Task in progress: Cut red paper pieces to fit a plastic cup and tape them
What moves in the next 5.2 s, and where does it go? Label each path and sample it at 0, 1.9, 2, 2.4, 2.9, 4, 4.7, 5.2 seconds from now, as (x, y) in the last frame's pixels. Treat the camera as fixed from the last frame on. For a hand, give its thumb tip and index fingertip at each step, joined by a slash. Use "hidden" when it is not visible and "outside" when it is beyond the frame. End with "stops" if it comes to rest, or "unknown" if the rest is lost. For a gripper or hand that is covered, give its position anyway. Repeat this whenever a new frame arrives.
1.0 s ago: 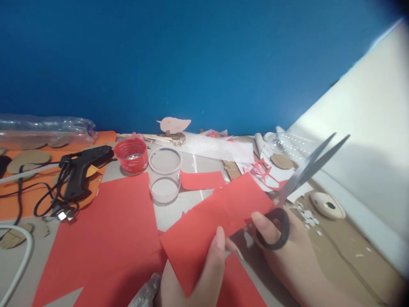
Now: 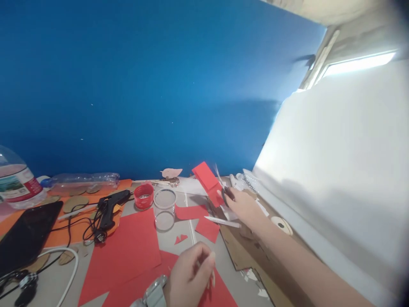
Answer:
black-handled scissors: (223, 185) (213, 199) stops
folded red paper with a slit: (208, 182) (194, 204) stops
long red paper strip: (192, 212) (192, 212) (192, 212) (192, 212) (192, 212) (197, 204) (194, 205) (200, 246)
small red paper square: (208, 229) (220, 206) (221, 207) (220, 206) (218, 208) (219, 216) (216, 215) (216, 240)
left hand: (213, 250)/(211, 269) (212, 282)/(203, 285) unknown
right hand: (223, 194)/(224, 199) (217, 205)/(214, 199) (220, 204)/(218, 197) (226, 202)/(220, 197) (224, 205)/(221, 198) (223, 201)/(221, 204) (223, 203)/(220, 208) (205, 223)/(208, 229)

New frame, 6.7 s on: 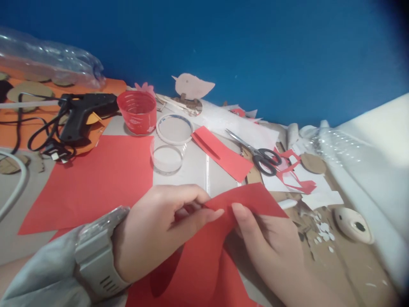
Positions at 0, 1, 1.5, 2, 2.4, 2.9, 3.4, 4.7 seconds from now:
long red paper strip: (214, 226) (209, 222) (210, 220) (210, 219) (215, 216) (217, 214) (244, 181) (233, 174)
left hand: (219, 209)/(202, 223) (212, 202)/(203, 216) (211, 202)/(207, 216) (211, 201)/(206, 216) (211, 197)/(211, 209) (233, 222)/(220, 206) (217, 204)/(209, 185) (221, 256)/(218, 197)
right hand: (232, 203)/(228, 222) (231, 199)/(226, 203) (232, 199)/(225, 202) (231, 199)/(224, 203) (228, 199)/(223, 201) (245, 192)/(238, 199) (293, 163)/(293, 187) (310, 161)/(286, 182)

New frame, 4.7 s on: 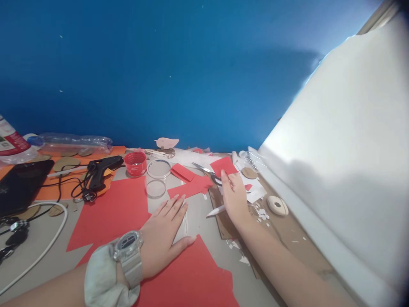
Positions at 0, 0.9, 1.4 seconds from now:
small red paper square: (223, 166) (189, 215) (185, 216)
left hand: (194, 237)/(190, 204) (183, 205)/(180, 188) (180, 207)/(184, 194)
right hand: (223, 173)/(221, 186) (200, 200)/(195, 202) (191, 197)/(190, 204)

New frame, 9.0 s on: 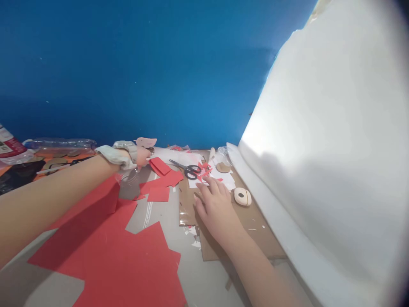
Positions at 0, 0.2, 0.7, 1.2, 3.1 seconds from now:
thin white tape roll: (146, 147) (148, 144) (176, 203) (165, 204) (166, 209)
right hand: (200, 195)/(197, 186) (198, 195)/(196, 187) (177, 208)/(175, 213) (174, 220)/(167, 221) (177, 219)/(171, 204)

